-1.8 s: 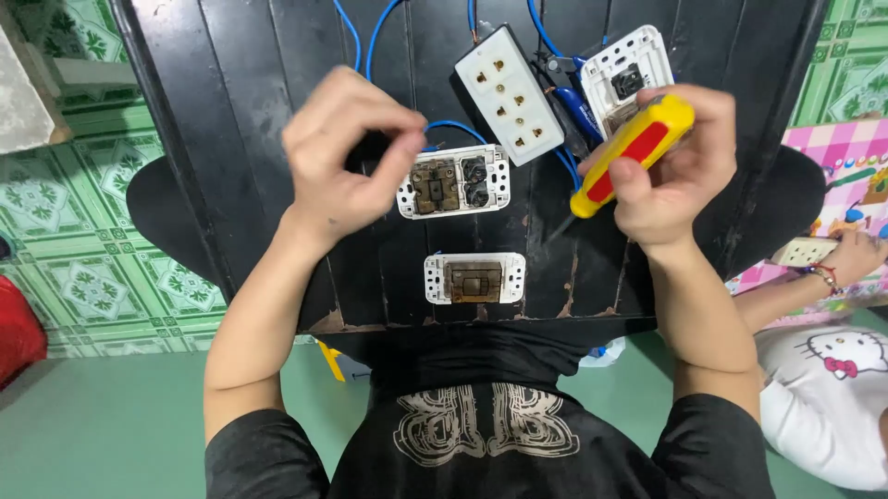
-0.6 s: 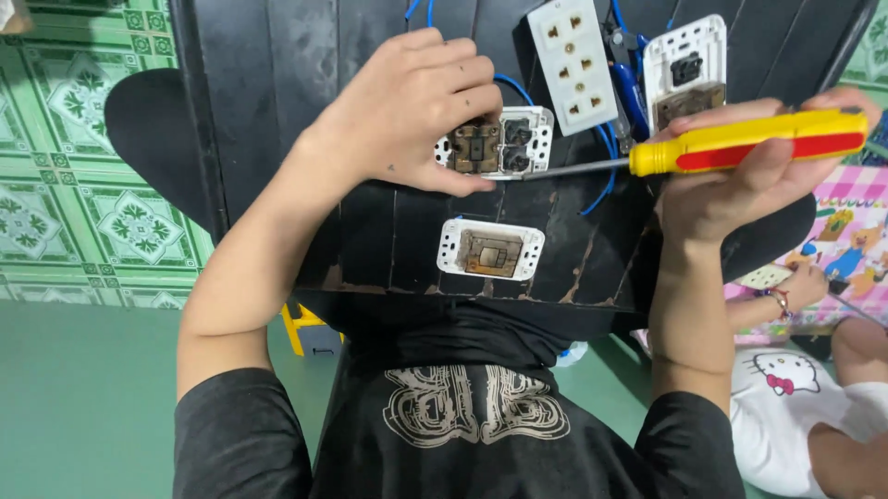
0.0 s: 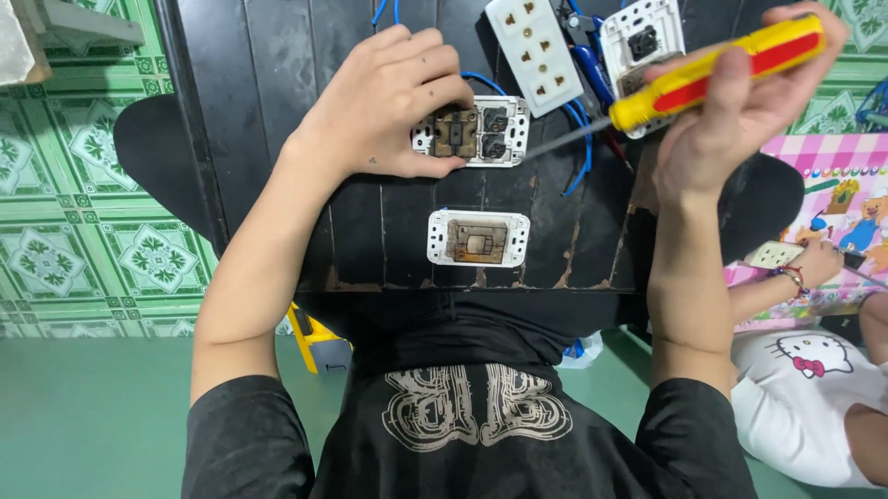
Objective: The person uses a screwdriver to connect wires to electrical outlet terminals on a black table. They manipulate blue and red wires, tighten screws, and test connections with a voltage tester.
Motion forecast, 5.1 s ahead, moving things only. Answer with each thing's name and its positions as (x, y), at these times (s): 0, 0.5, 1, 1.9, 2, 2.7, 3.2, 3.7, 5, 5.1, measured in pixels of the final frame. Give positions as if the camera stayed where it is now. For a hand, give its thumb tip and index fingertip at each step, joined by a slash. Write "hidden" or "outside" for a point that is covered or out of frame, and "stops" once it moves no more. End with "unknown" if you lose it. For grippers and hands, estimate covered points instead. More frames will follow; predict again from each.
yellow and red screwdriver: (687, 86) (740, 102) (798, 88) (782, 119) (773, 116) (755, 120) (745, 191) (708, 190) (728, 244) (732, 238)
white outlet plate with two switches: (470, 133) (486, 137) (513, 146) (541, 149) (540, 150) (520, 173) (519, 181) (523, 159) (548, 164) (550, 165)
left hand: (467, 155)/(455, 99) (491, 176)/(485, 113) (515, 171)/(521, 123) (534, 172)/(539, 101) (535, 168)/(539, 101) (524, 192)/(528, 134) (524, 187)/(540, 143) (521, 181)/(549, 101) (543, 164)/(563, 154) (538, 167)/(564, 157)
right hand: (734, 50)/(774, 32) (795, 43)/outside (872, 59)/(843, 5) (790, 135)/(801, 76) (762, 133)/(789, 74) (832, 118)/(813, 46) (819, 199)/(802, 117) (635, 205)/(743, 148) (674, 265)/(710, 213) (686, 262)/(780, 230)

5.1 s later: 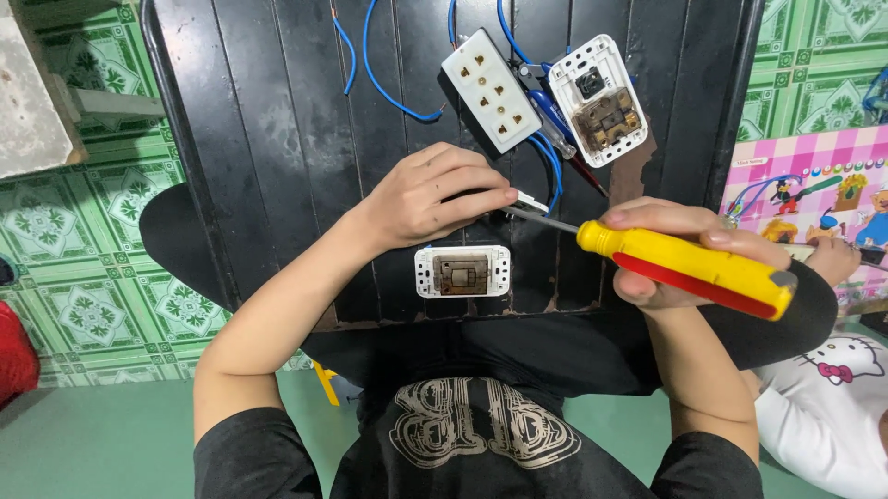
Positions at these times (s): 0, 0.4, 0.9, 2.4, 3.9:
yellow and red screwdriver: (659, 261) (665, 242) (771, 167) (647, 153) (647, 153)
white outlet plate with two switches: (499, 202) (502, 206) (488, 201) (486, 195) (457, 167)
clear voltage tester with red shaft: (562, 144) (562, 144) (562, 144) (562, 144) (557, 214)
left hand: (494, 203)/(513, 194) (489, 211)/(509, 186) (478, 204)/(507, 166) (487, 206)/(485, 162) (441, 158)/(464, 89)
right hand: (630, 283)/(709, 249) (642, 252)/(738, 237) (817, 121)/(826, 97) (611, 196)/(619, 200) (545, 231)/(541, 197)

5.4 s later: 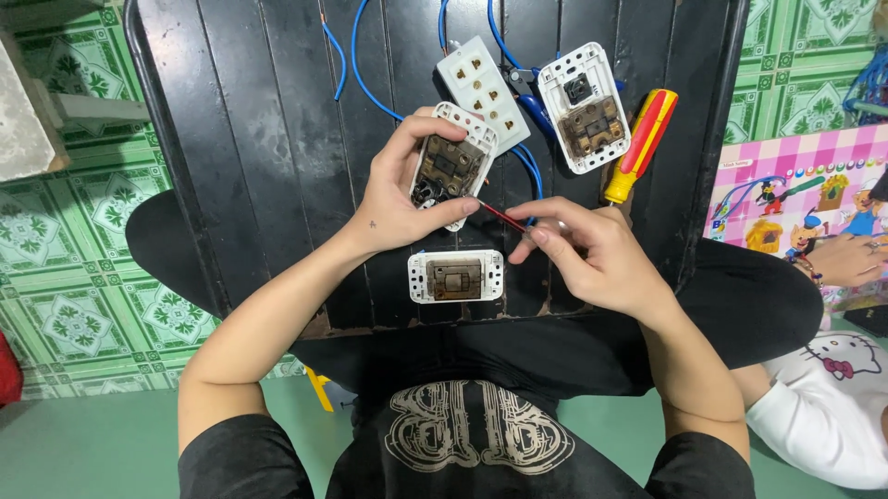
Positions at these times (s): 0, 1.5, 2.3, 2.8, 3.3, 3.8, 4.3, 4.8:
white outlet plate with two switches: (451, 165) (447, 157) (439, 168) (444, 167) (455, 158) (445, 182) (464, 212) (502, 172)
clear voltage tester with red shaft: (541, 233) (548, 223) (504, 250) (522, 237) (564, 209) (564, 209) (581, 241) (589, 222)
left hand: (476, 198)/(457, 137) (470, 188)/(449, 123) (434, 218)/(444, 124) (467, 222)/(445, 134) (472, 180)/(399, 101) (445, 173)/(465, 180) (451, 232)/(454, 231) (489, 220)/(430, 119)
right hand: (540, 231)/(508, 216) (542, 228)/(559, 216) (504, 260)/(505, 228) (525, 248)/(517, 218) (556, 216)/(556, 188) (554, 213)/(545, 200) (537, 248)/(526, 189) (534, 218)/(535, 178)

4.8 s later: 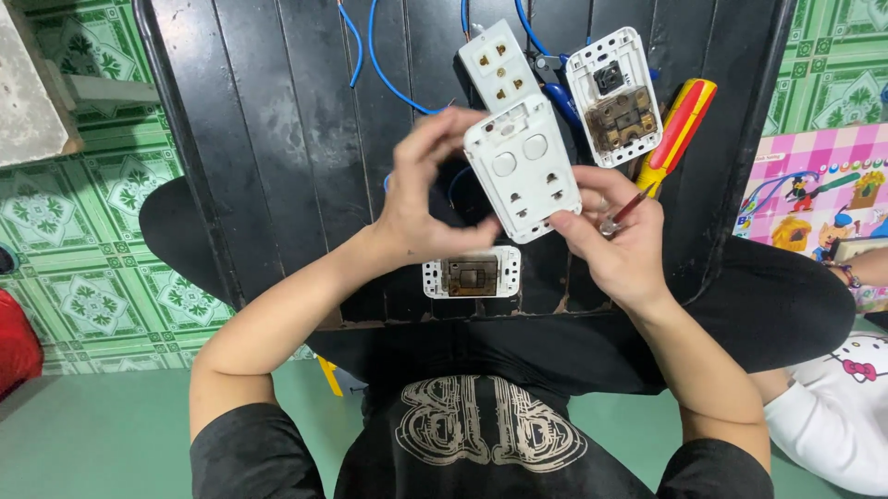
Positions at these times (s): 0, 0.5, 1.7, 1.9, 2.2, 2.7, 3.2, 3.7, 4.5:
white outlet plate with two switches: (523, 168) (481, 139) (498, 152) (496, 152) (496, 153) (496, 153) (498, 151) (498, 154) (499, 159)
clear voltage tester with red shaft: (613, 222) (584, 199) (630, 183) (628, 168) (631, 148) (629, 150) (610, 197) (602, 196) (595, 209)
left hand: (508, 217)/(450, 111) (500, 195)/(427, 59) (509, 211)/(474, 90) (511, 210)/(474, 87) (512, 211)/(478, 90) (511, 209)/(477, 92) (511, 209)/(483, 100) (513, 211)/(488, 104) (511, 211)/(490, 110)
right hand: (554, 216)/(557, 173) (586, 210)/(577, 156) (626, 200)/(743, 202) (625, 198)/(733, 175) (659, 152)/(728, 147) (619, 149)/(725, 151) (581, 203)/(691, 224) (581, 206)/(674, 220) (606, 232)/(661, 237)

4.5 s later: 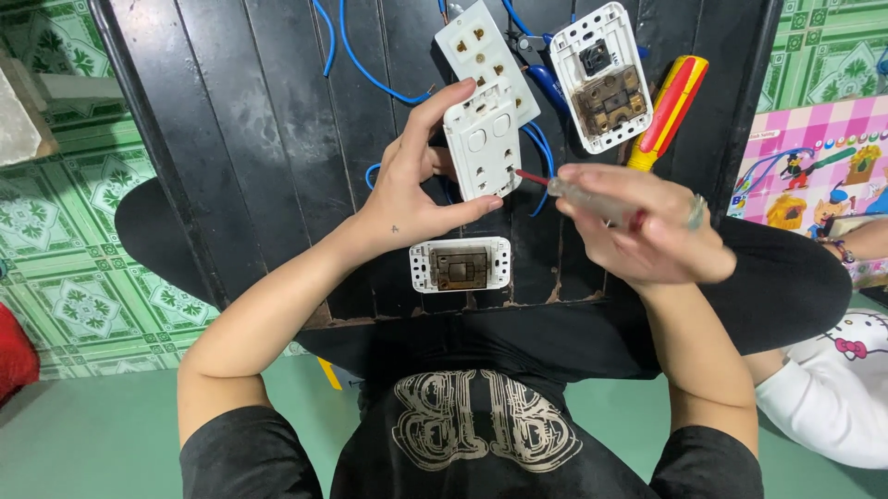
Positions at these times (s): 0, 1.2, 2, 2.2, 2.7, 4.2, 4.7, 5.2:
white outlet plate with two switches: (483, 146) (480, 144) (485, 151) (483, 150) (474, 163) (450, 184) stops
clear voltage tester with red shaft: (583, 195) (568, 214) (544, 238) (574, 240) (568, 214) (642, 169) (668, 163) (693, 158)
left hand: (498, 199)/(470, 93) (496, 203)/(461, 80) (490, 199)/(476, 87) (495, 201)/(474, 83) (485, 210)/(465, 95) (312, 133)/(310, 116) (321, 179)/(305, 180) (303, 169)/(298, 168)
right hand: (595, 219)/(652, 223) (648, 236)/(576, 200) (530, 236)/(553, 230) (557, 245)/(617, 242) (560, 223)/(570, 199) (628, 187)/(647, 149) unknown

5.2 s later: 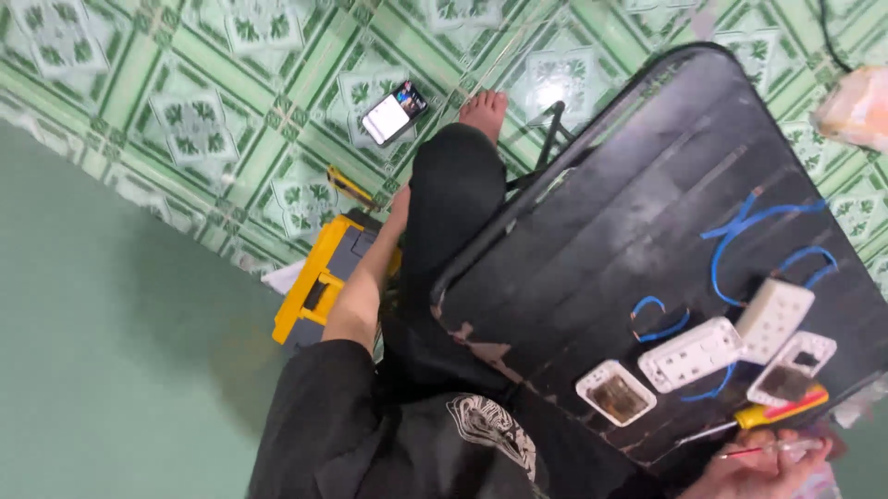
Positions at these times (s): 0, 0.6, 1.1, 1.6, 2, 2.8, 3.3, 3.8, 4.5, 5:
clear voltage tester with red shaft: (770, 448) (741, 468) (735, 460) (743, 457) (741, 480) outside outside outside (801, 481) (806, 490)
white charging cable: hidden hidden hidden hidden outside (636, 279) (636, 318) (612, 299) (603, 295) (604, 292)
left hand: (447, 166)/(440, 158) (500, 123)/(500, 138) (511, 131)/(500, 149) (428, 114)/(413, 146) (430, 135)/(446, 104) (718, 455)/(727, 434) (728, 471)/(729, 460) (696, 427)/(702, 437) (687, 422)/(690, 424) (690, 431)/(689, 425)
right hand: (815, 455)/(822, 441) (755, 467)/(798, 464) (750, 465)/(793, 461) (750, 454)/(797, 457) (750, 478)/(799, 481) outside outside (795, 493)/outside (778, 470)/outside (785, 478)/outside

